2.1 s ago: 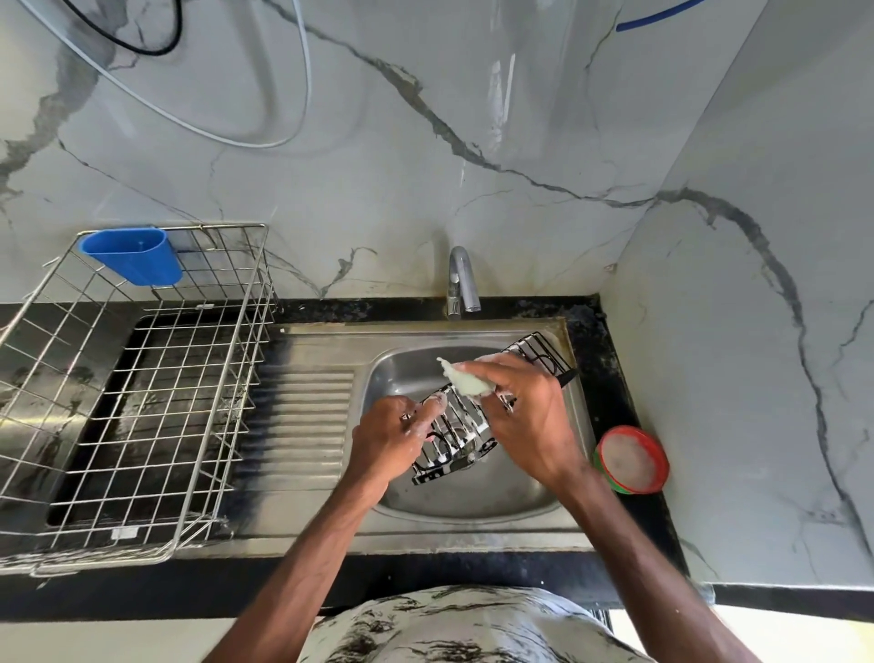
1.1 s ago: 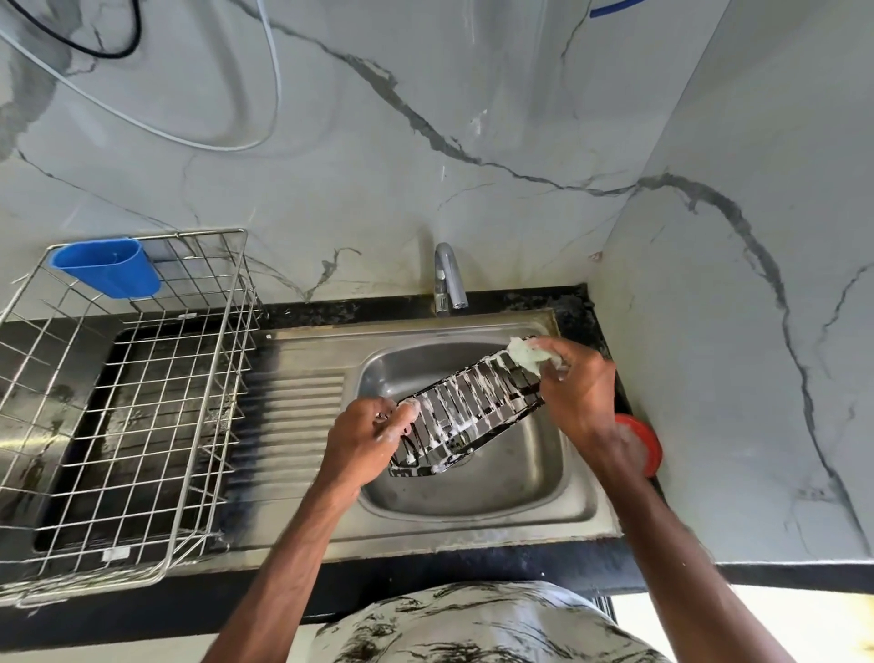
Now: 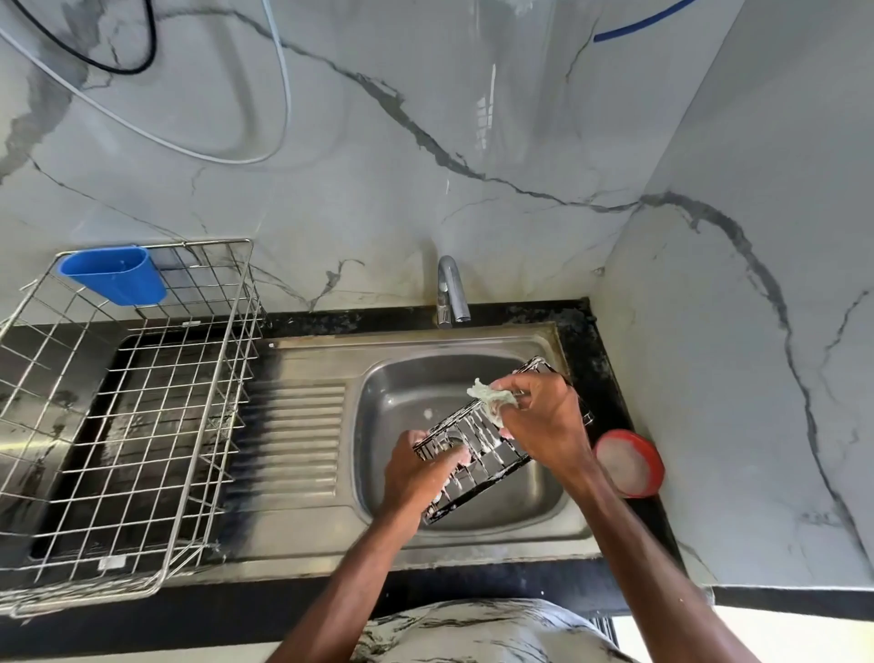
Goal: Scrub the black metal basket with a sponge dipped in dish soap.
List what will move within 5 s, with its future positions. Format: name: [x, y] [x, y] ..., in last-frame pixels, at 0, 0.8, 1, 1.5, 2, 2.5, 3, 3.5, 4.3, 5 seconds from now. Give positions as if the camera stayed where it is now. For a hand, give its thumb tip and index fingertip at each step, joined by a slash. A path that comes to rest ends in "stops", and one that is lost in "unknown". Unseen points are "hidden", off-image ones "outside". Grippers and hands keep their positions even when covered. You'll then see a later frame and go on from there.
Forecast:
black wire basket: [485, 444] [470, 451] [473, 446] [468, 455] [461, 435] [465, 416] [472, 434] [467, 430] [453, 423] [464, 419]
pale green sponge: [490, 399] [507, 390] [486, 401] [500, 401] [489, 427] [469, 428] [492, 405] [499, 376] [537, 367] [541, 351]
left hand: [468, 449]/[428, 433] [450, 443]/[408, 425] [448, 447]/[404, 434] [445, 451]/[405, 444] [434, 441]/[406, 440] [439, 422]/[414, 429] [450, 433]/[414, 432] [444, 431]/[409, 424] [434, 431]/[405, 431] [435, 432]/[423, 440]
right hand: [498, 406]/[487, 390] [535, 398]/[507, 374] [509, 423]/[471, 407] [531, 418]/[491, 399] [508, 450]/[478, 435] [495, 456]/[457, 437] [510, 423]/[480, 421] [522, 401]/[489, 395] [568, 381]/[535, 364] [574, 365]/[549, 359]

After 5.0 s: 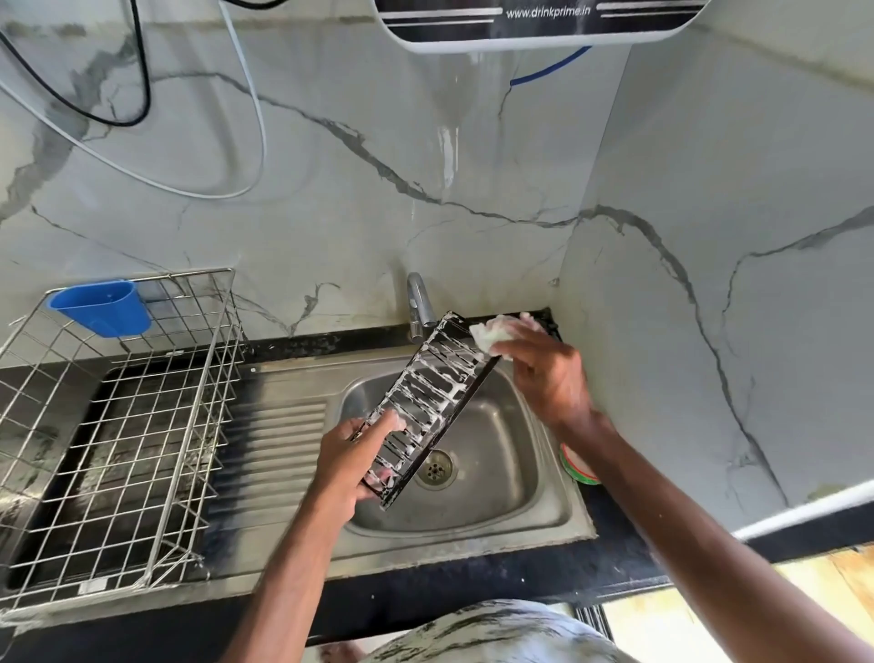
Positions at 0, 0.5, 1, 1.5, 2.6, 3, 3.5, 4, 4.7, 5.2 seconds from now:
black wire basket: [430, 403] [418, 431] [452, 436] [457, 448] [435, 418] [435, 412] [411, 415] [378, 404] [386, 391] [380, 392]
pale green sponge: [492, 335] [468, 352] [438, 369] [429, 394] [432, 369] [436, 365] [435, 362] [411, 380] [406, 383] [394, 392]
left hand: [404, 415]/[395, 426] [380, 442]/[370, 437] [401, 404]/[383, 412] [442, 417]/[427, 403] [422, 393]/[410, 394] [416, 394]/[417, 399] [399, 391]/[392, 394] [357, 369]/[362, 374] [366, 367]/[375, 375] [359, 369]/[364, 379]
right hand: [521, 346]/[498, 340] [482, 362]/[468, 349] [466, 377]/[441, 363] [453, 399]/[431, 386] [467, 370]/[420, 364] [471, 385]/[426, 369] [460, 368]/[430, 343] [449, 387]/[417, 367] [447, 392]/[406, 373] [437, 397]/[395, 378]

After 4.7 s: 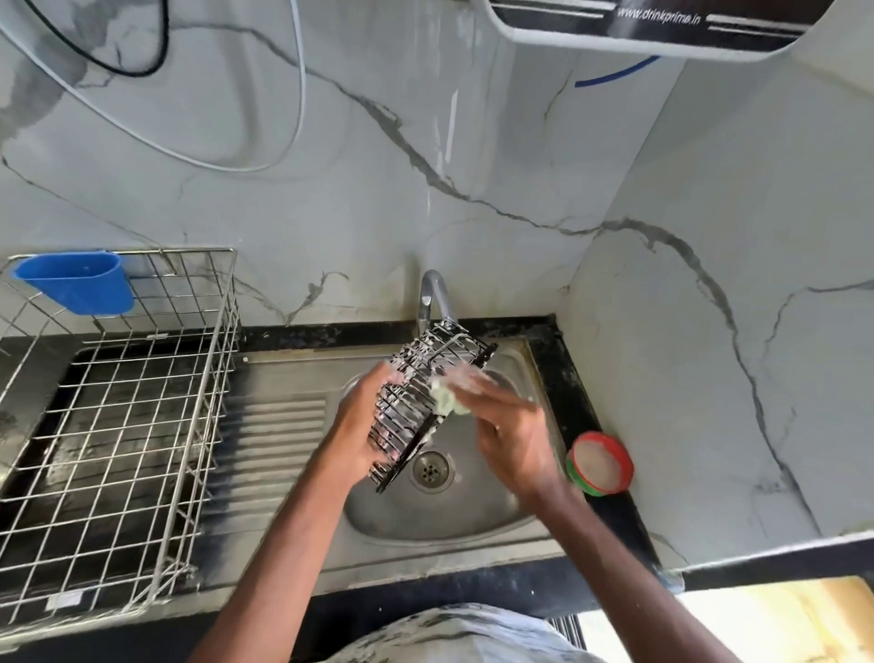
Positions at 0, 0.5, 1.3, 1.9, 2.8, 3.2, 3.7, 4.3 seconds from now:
pale green sponge: [447, 395] [434, 404] [463, 340] [479, 339] [439, 382] [486, 370] [475, 373] [478, 369]
left hand: [402, 375]/[406, 382] [394, 376]/[398, 387] [408, 387]/[412, 392] [373, 361]/[382, 380] [377, 366]/[389, 379] [368, 371]/[377, 383] [361, 350]/[375, 385] [397, 376]/[377, 362]
right hand: [490, 406]/[449, 384] [479, 411]/[435, 389] [502, 345]/[469, 322] [509, 349]/[477, 328] [472, 392]/[429, 381] [495, 384]/[487, 360] [460, 360]/[466, 370] [466, 354]/[468, 361]

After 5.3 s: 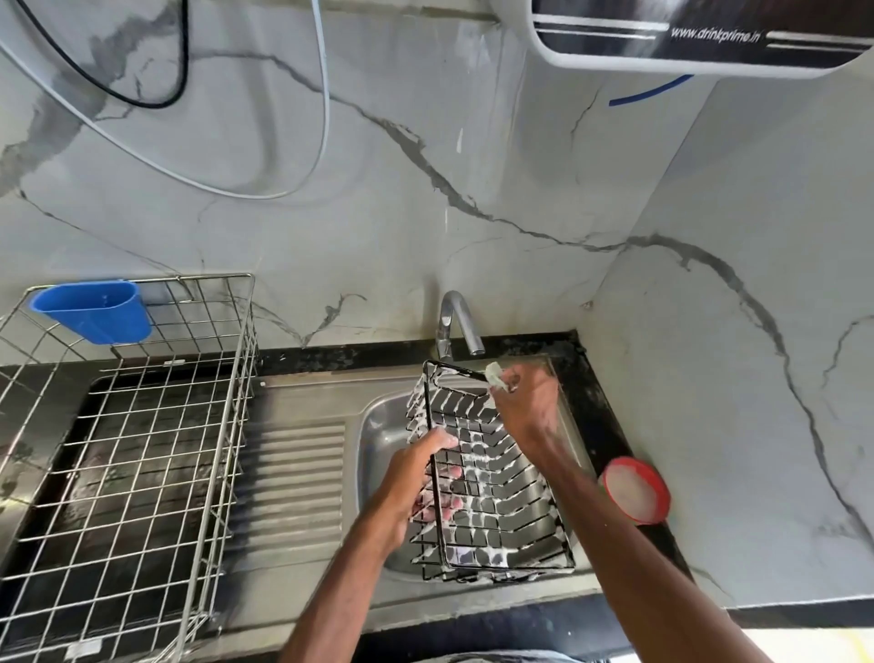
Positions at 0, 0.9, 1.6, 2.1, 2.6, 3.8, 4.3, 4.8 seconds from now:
black wire basket: [485, 481] [462, 483] [437, 479] [426, 471] [428, 476] [429, 461] [435, 464] [443, 447]
pale green sponge: [496, 376] [451, 405] [464, 430] [472, 427] [451, 401] [478, 437] [456, 424] [465, 426]
left hand: [449, 431]/[460, 441] [458, 390]/[442, 407] [427, 385]/[422, 406] [415, 380]/[416, 398] [414, 384]/[416, 397] [438, 414]/[404, 426] [447, 419]/[400, 405] [447, 421]/[397, 402]
right hand: [500, 389]/[500, 383] [471, 422]/[457, 416] [489, 430]/[481, 431] [495, 421]/[474, 436] [474, 410]/[449, 412] [511, 474]/[476, 464] [475, 436]/[452, 425] [474, 421]/[467, 423]

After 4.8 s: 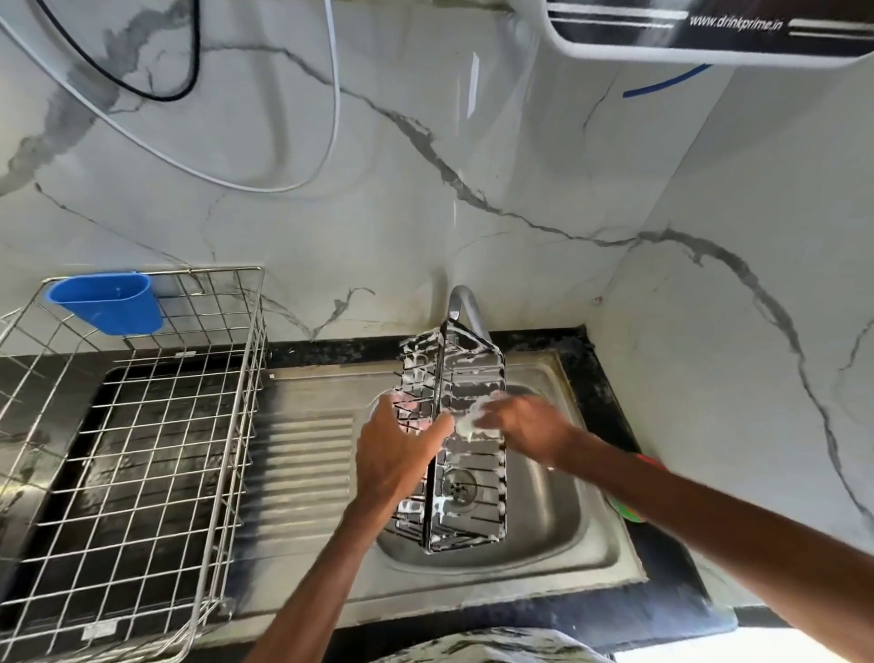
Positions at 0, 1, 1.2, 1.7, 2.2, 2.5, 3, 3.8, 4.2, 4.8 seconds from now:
black wire basket: [451, 440] [436, 419] [416, 400] [400, 409] [398, 394] [416, 398] [417, 387] [420, 387] [410, 392] [445, 441]
pale green sponge: [472, 420] [470, 486] [458, 459] [433, 423] [431, 453] [423, 458] [426, 446] [422, 485] [465, 452] [438, 366]
left hand: [455, 415]/[405, 395] [424, 405]/[396, 391] [408, 394]/[379, 374] [379, 399]/[357, 383] [372, 414]/[347, 370] [384, 432]/[353, 385] [392, 424]/[364, 384] [394, 417]/[381, 381] [388, 419]/[377, 387] [416, 431]/[403, 420]
right hand: [482, 415]/[475, 416] [503, 473]/[468, 476] [485, 453]/[453, 457] [467, 426]/[429, 429] [467, 449]/[429, 440] [451, 462]/[421, 446] [460, 448]/[429, 434] [454, 492]/[417, 489] [499, 463]/[466, 452] [454, 376]/[436, 357]

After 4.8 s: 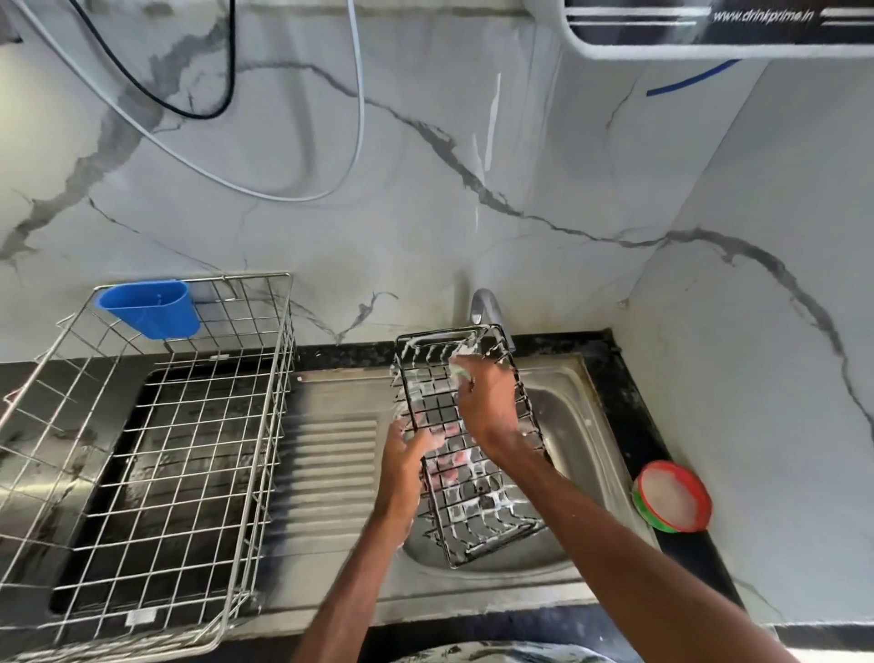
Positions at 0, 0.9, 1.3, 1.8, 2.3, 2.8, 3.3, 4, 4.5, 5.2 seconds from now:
black wire basket: [467, 444] [482, 461] [478, 455] [477, 458] [466, 444] [474, 456] [443, 437] [453, 441] [447, 433] [411, 415]
pale green sponge: [460, 369] [435, 401] [455, 389] [455, 394] [430, 437] [453, 411] [449, 479] [435, 497] [423, 507] [472, 443]
left hand: [438, 433]/[425, 422] [430, 438]/[424, 453] [428, 439]/[434, 463] [422, 436]/[429, 448] [418, 425]/[429, 451] [422, 419]/[430, 426] [396, 411]/[411, 433] [401, 417]/[419, 434] [391, 410]/[413, 427] [365, 436]/[379, 423]
right hand: [476, 380]/[458, 361] [450, 408]/[426, 392] [487, 394]/[467, 380] [476, 407]/[461, 399] [441, 444]/[433, 445] [481, 397]/[462, 386] [481, 467]/[463, 453] [456, 488]/[438, 477] [459, 508]/[437, 506] [493, 449]/[485, 429]

